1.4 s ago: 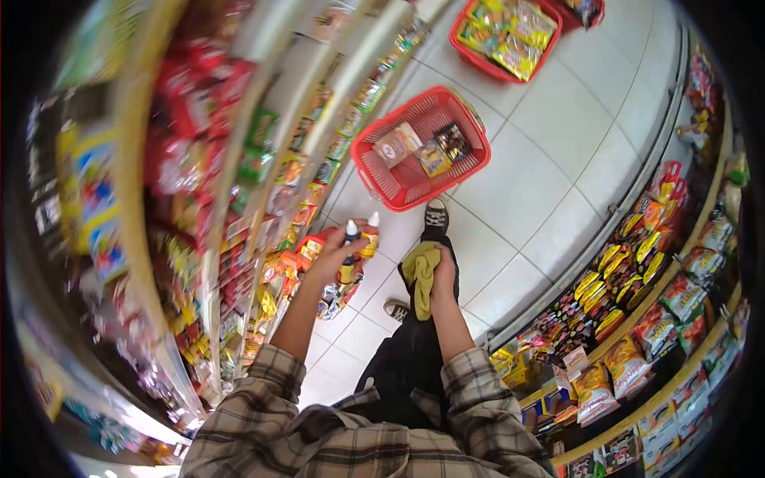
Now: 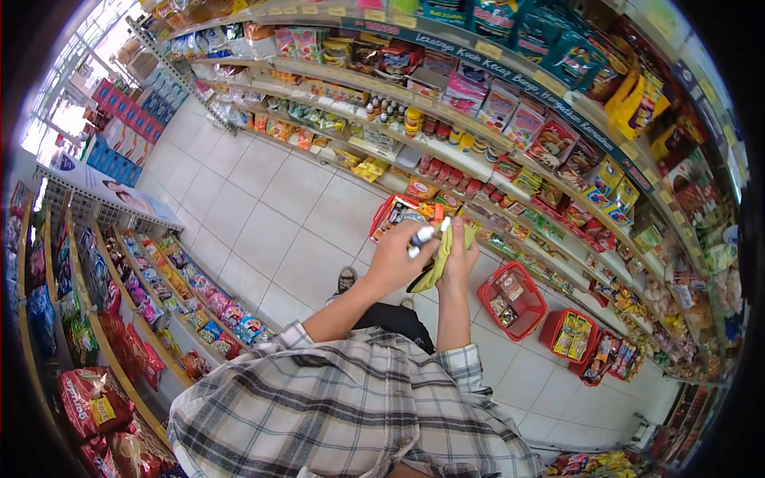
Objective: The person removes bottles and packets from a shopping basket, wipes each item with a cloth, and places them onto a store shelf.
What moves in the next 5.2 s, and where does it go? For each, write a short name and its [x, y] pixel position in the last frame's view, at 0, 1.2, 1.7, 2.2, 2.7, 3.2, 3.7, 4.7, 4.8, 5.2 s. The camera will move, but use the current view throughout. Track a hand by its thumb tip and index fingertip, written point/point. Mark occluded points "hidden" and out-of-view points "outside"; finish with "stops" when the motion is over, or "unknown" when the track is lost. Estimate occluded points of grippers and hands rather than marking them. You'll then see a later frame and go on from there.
yellow-green cloth: [438, 257] [311, 155] [312, 152] [319, 162] [313, 144] [334, 161] [324, 155] [355, 149] [365, 129] [369, 123]
small orange bottle with white cap: [440, 232] [304, 132] [306, 136] [312, 135] [308, 128] [311, 135] [307, 147] [354, 124] [367, 106] [368, 104]
small dark bottle with yellow label: [421, 238] [289, 117] [294, 121] [292, 115] [297, 108] [303, 116] [314, 127] [304, 148] [295, 160] [268, 180]
small dark bottle with red and yellow label: [414, 251] [275, 135] [283, 138] [279, 130] [282, 122] [294, 125] [301, 132] [312, 143] [303, 156] [276, 173]
left hand: [432, 247]/[429, 235] [297, 120]/[301, 120] [306, 125]/[304, 127] [299, 126]/[305, 120] [304, 118]/[311, 111] [310, 128]/[321, 105] [310, 143]/[334, 105] [319, 129]/[321, 140] [310, 137]/[310, 152] [279, 158]/[280, 170]
right hand: [457, 220]/[451, 221] [337, 127]/[321, 127] [319, 130]/[331, 131] [345, 137]/[335, 134] [313, 126]/[327, 126] [344, 133]/[341, 141] [313, 139]/[319, 138] [356, 124]/[361, 123] [367, 110]/[371, 108] [369, 103]/[376, 101]

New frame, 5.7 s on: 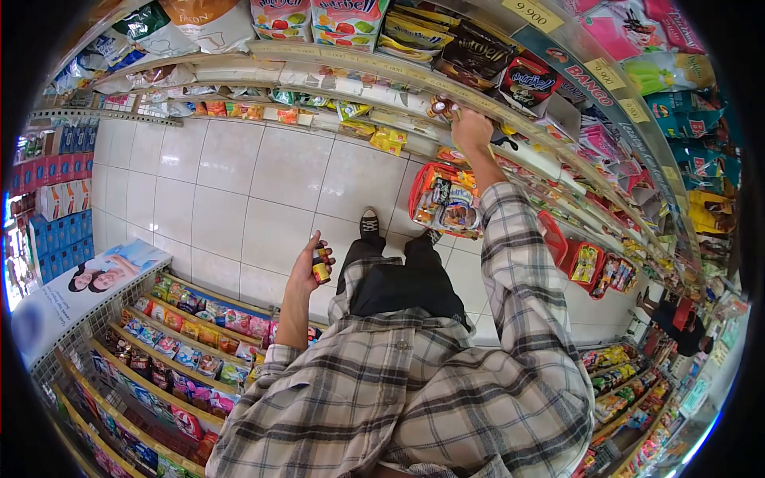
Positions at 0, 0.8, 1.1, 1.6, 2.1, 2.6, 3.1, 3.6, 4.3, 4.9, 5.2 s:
yellow-green cloth: hidden hidden [453, 241] [440, 269] [473, 255] [468, 261] [459, 269] [463, 254] [459, 257] [472, 254] [484, 273]
small dark bottle with yellow label: [320, 268] [322, 245] [370, 211] [453, 219] [466, 230] [480, 246] [466, 252] [470, 245] [476, 236] [472, 236] [450, 165]
small dark bottle with red and yellow label: [324, 253] [327, 231] [377, 196] [406, 193] [419, 223] [440, 259] [432, 249] [435, 263] [439, 248] [444, 208] [418, 121]
left hand: [318, 232]/[324, 245] [314, 209]/[325, 220] [368, 165]/[371, 180] [426, 180]/[429, 183] [454, 235]/[446, 219] [464, 262]/[461, 248] [457, 256]/[454, 240] [454, 264]/[455, 251] [460, 248]/[451, 237] [466, 226]/[459, 214] [430, 131]/[424, 115]
right hand: [453, 113]/[458, 108] [457, 135]/[468, 128] [448, 205]/[457, 196] [447, 232]/[438, 221] [517, 245]/[514, 228] [506, 222]/[491, 226] [498, 233]/[484, 228] [512, 221]/[486, 225] [491, 221]/[483, 216] [515, 224]/[498, 222] [516, 252]/[507, 249]

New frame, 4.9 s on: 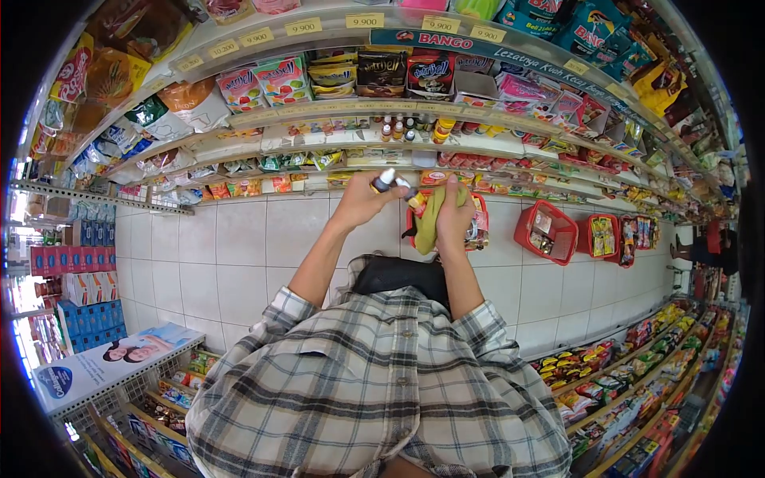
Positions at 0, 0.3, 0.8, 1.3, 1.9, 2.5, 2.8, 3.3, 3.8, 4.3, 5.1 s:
yellow-green cloth: [429, 220] [467, 249] [478, 322] [481, 326] [502, 246] [419, 214] [420, 221] [431, 206] [442, 208] [436, 211] [507, 271]
small dark bottle with yellow label: [410, 195] [390, 159] [371, 126] [375, 127] [381, 128] stops
small dark bottle with red and yellow label: [382, 183] [360, 138] hidden hidden [396, 168] [417, 188] [422, 189] [435, 190] [427, 200] [422, 225] [364, 139]
left hand: [405, 190]/[399, 186] [371, 143]/[363, 133] [375, 128]/[364, 126] [378, 126]/[365, 120] [396, 164]/[401, 159] [401, 211]/[408, 197] [405, 199]/[407, 180] [422, 209]/[423, 190] [424, 219]/[416, 206] [422, 238]/[418, 218] [372, 151]/[361, 133]
right hand: [454, 178]/[442, 185] [488, 218]/[482, 221] [496, 301]/[489, 308] [493, 306]/[487, 314] [520, 240]/[514, 229] [412, 183]/[420, 175] [435, 178]/[426, 190] [458, 180]/[445, 177] [468, 177]/[447, 181] [455, 168]/[449, 176] [546, 253]/[535, 252]

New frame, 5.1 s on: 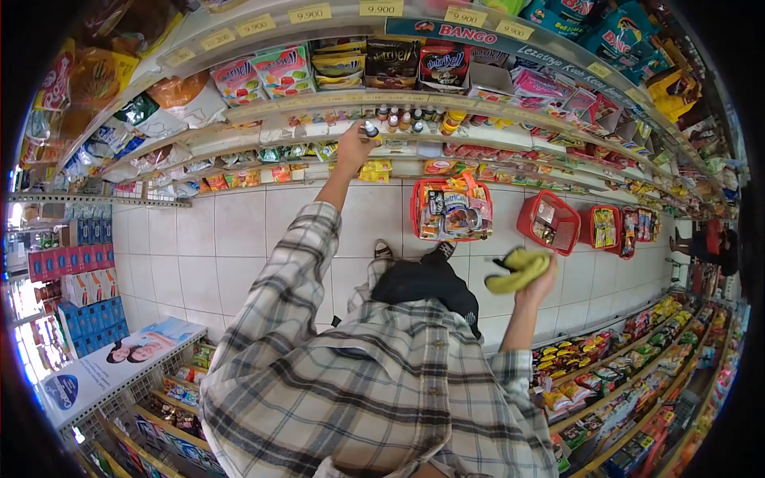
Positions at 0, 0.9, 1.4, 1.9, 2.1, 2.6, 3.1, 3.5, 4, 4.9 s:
yellow-green cloth: [518, 271] [493, 355] [495, 346] [490, 352] [491, 355] [534, 323] [563, 267] [564, 254] [537, 246] [546, 239]
red shopping basket: [549, 222] [549, 222] [549, 222] [549, 222] [549, 222] [549, 222] [549, 222] [544, 227] [522, 230] [520, 221]
bunch of yellow Nutrijell packets: hidden hidden hidden hidden hidden [538, 232] [538, 232] [538, 232] [519, 232] [536, 229]
left hand: [379, 145]/[368, 125] [380, 132]/[375, 118] [384, 128]/[372, 123] [385, 130]/[369, 122] [379, 134]/[363, 123] [420, 217]/[413, 203] [542, 244]/[541, 235] [534, 237]/[534, 226] [514, 246]/[512, 236] [523, 235]/[520, 237]
right hand: [558, 255]/[546, 253] [513, 343]/[508, 347] [512, 330]/[508, 335] [512, 332]/[513, 340] [511, 336]/[508, 342] [545, 306]/[543, 311] [564, 257]/[564, 257] [554, 241]/[554, 240] [526, 234]/[526, 223] [543, 237]/[544, 229]

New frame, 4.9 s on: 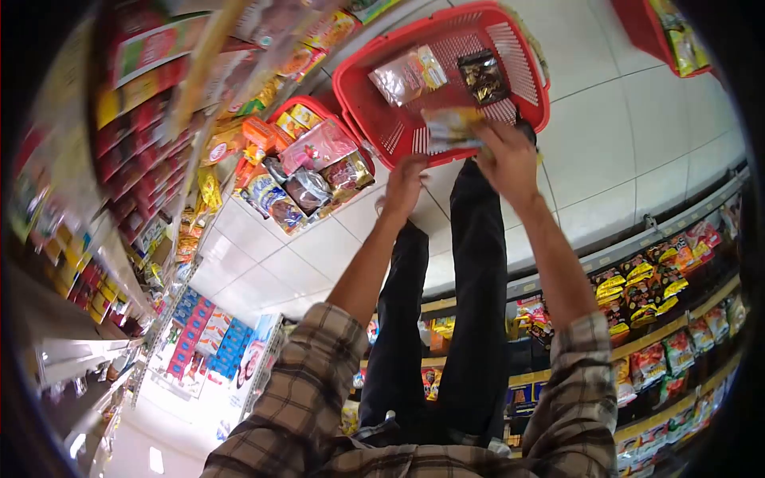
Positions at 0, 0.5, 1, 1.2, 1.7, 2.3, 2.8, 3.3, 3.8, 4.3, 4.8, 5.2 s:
yellow-green cloth: [493, 153] outside outside outside outside outside outside [202, 465] [165, 438] [175, 426] [158, 436] [156, 445]
bunch of yellow Nutrijell packets: [454, 128] [286, 432] outside outside outside outside [258, 463] [208, 443] [182, 421] [154, 401] [149, 409] [147, 397]
single yellow Nutrijell packet: hidden hidden hidden hidden hidden hidden hidden hidden hidden hidden [141, 424] [144, 409]
left hand: [423, 163]/[429, 158] [315, 471]/[283, 440] outside outside outside outside [254, 473]/[252, 467] [210, 454]/[203, 446] [186, 432]/[177, 423] [159, 415]/[153, 405] [151, 418]/[138, 410] [150, 403]/[143, 403]
right hand: [483, 147]/[475, 125] outside/[301, 472] outside outside outside outside outside [199, 464]/[192, 463] [162, 437]/[157, 435] [159, 420]/[156, 412] [152, 433]/[148, 435] [152, 442]/[147, 442]

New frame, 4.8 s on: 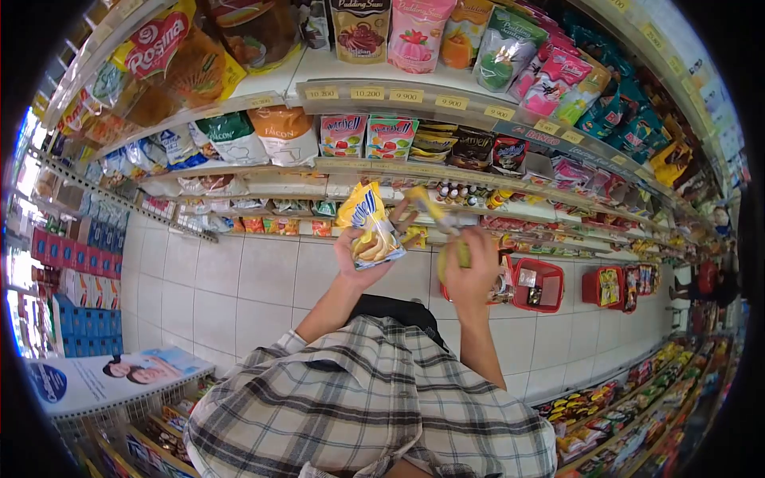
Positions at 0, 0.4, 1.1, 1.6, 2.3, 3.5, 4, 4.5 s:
yellow-green cloth: [453, 258] [453, 252] [426, 206] [493, 250] [504, 252] [497, 233] [480, 204] [460, 171]
bunch of yellow Nutrijell packets: [369, 226] [364, 220] [402, 225] [423, 224] [448, 238] [413, 224] [383, 224] [358, 243]
single yellow Nutrijell packet: [430, 212] [405, 219] [435, 216] [456, 214] [481, 228] [460, 195] [452, 163] [441, 129]
left hand: [360, 229]/[390, 199] [348, 226]/[375, 212] [389, 231]/[413, 215] [414, 227]/[426, 208] [444, 242]/[457, 229] [408, 228]/[419, 214] [382, 231]/[394, 212] [355, 247]/[373, 228]
right hand: [454, 241]/[462, 234] [447, 239]/[463, 227] [431, 215]/[429, 204] [498, 223]/[488, 234] [492, 231]/[488, 224] [474, 205]/[466, 194] [460, 173]/[453, 170] [443, 132]/[450, 123]

